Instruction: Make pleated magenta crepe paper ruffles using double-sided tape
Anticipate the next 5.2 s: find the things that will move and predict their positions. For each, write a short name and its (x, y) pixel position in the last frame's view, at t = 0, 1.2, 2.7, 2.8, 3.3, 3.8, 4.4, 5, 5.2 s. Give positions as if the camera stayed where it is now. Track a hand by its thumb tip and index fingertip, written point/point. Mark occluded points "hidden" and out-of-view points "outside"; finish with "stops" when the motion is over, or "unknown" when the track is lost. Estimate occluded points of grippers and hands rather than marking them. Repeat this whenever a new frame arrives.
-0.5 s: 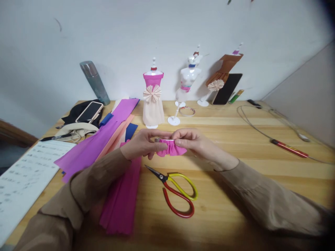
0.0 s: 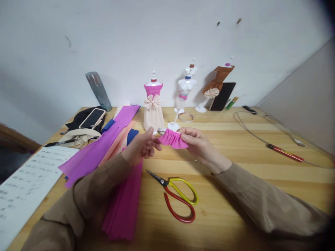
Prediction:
pleated magenta crepe paper ruffle: (173, 139) (164, 159) (164, 154) (164, 154) (167, 150) (169, 149) stops
white double-sided tape roll: (165, 131) hidden (164, 141) (164, 140) (163, 137) (162, 137) (159, 136) stops
left hand: (155, 125)/(158, 140) (166, 149)/(164, 151) (167, 151)/(166, 154) (168, 151)/(167, 154) (166, 149)/(164, 154) (166, 149)/(165, 153) (165, 148)/(160, 153) stops
right hand: (179, 136)/(180, 139) (165, 152)/(167, 153) (169, 150)/(171, 154) (169, 149)/(171, 153) (170, 147)/(172, 152) stops

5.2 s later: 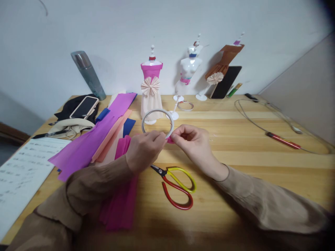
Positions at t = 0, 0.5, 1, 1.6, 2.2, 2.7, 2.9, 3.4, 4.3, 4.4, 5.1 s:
left hand: (166, 139)/(160, 142) (165, 137)/(160, 145) (166, 138)/(162, 145) (167, 139)/(165, 139) (167, 138)/(164, 143) (167, 137)/(165, 144) (167, 137)/(165, 143) (167, 138)/(166, 143) (167, 134)/(167, 138) stops
right hand: (170, 135)/(172, 139) (172, 136)/(173, 140) (175, 137)/(174, 141) (176, 135)/(175, 140) (178, 136)/(176, 139) (178, 136)/(181, 131) (176, 137)/(177, 138) (175, 135)/(175, 139) (181, 128)/(176, 137) (176, 130)/(175, 134) (173, 132)/(175, 134)

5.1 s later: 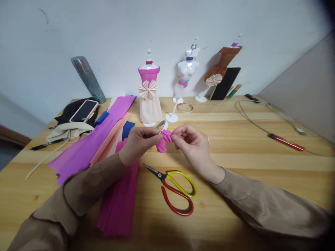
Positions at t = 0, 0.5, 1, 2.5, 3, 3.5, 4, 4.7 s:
right hand: (171, 135)/(174, 137) (172, 137)/(173, 140) (169, 138)/(172, 140) (166, 142)/(167, 146) (161, 147)/(164, 150) (166, 145)/(163, 150) (162, 147)/(162, 151) (160, 149)/(161, 144)

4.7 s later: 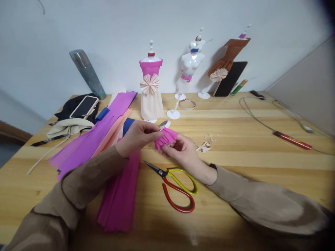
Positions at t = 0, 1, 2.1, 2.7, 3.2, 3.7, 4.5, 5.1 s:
pleated magenta crepe paper ruffle: (165, 138) (165, 139) (164, 138) (165, 139) (165, 139) (165, 138) (168, 145) (167, 152)
white double-sided tape roll: (163, 125) (163, 126) (162, 125) (162, 126) (162, 127) (162, 125) (165, 132) (170, 142)
left hand: (164, 135)/(163, 138) (165, 136)/(162, 140) (164, 134)/(161, 138) (165, 135)/(163, 140) (165, 135)/(163, 140) (164, 135)/(161, 140) (167, 142)/(166, 146) (166, 149)/(167, 149)
right hand: (161, 146)/(163, 141) (162, 148)/(164, 143) (166, 144)/(164, 141) (168, 140)/(170, 143) (167, 142)/(170, 143) (174, 138)/(170, 140) (177, 131)/(179, 135) (174, 137)/(173, 143)

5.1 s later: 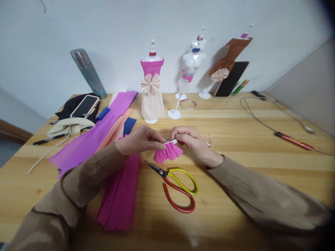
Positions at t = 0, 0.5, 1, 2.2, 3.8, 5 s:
pleated magenta crepe paper ruffle: (168, 152) (170, 145) (168, 144) (159, 128) (168, 139) (172, 141)
white double-sided tape roll: (171, 142) (171, 137) (169, 136) (154, 120) (161, 143) (165, 146)
red and yellow handled scissors: (173, 183) (173, 183) (173, 183) (173, 183) (221, 163) (215, 172)
left hand: (167, 148)/(168, 149) (164, 136)/(157, 146) (163, 137)/(161, 142) (154, 124)/(150, 130) (172, 146)/(170, 155) (175, 148)/(175, 156)
right hand: (175, 137)/(174, 143) (178, 132)/(177, 139) (177, 132)/(175, 138) (188, 188)/(186, 183) (209, 170)/(189, 142) (203, 177)/(180, 154)

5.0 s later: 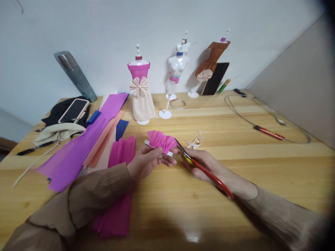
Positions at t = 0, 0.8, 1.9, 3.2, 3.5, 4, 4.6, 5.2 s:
pleated magenta crepe paper ruffle: (162, 142) (162, 142) (160, 140) (165, 145) (164, 144) (164, 143) (167, 148) (168, 150)
left hand: (164, 148)/(166, 156) (163, 149)/(166, 158) (162, 147)/(165, 156) (168, 154)/(169, 160) (166, 153)/(171, 158) (165, 152)/(170, 160) (170, 158)/(173, 162) (170, 161)/(170, 167)
right hand: (191, 173)/(170, 153) (194, 173)/(174, 161) (187, 168)/(179, 167) (188, 170)/(179, 169) (188, 171)/(186, 173) (185, 171)/(184, 173) (189, 173)/(178, 171) (188, 174)/(175, 169)

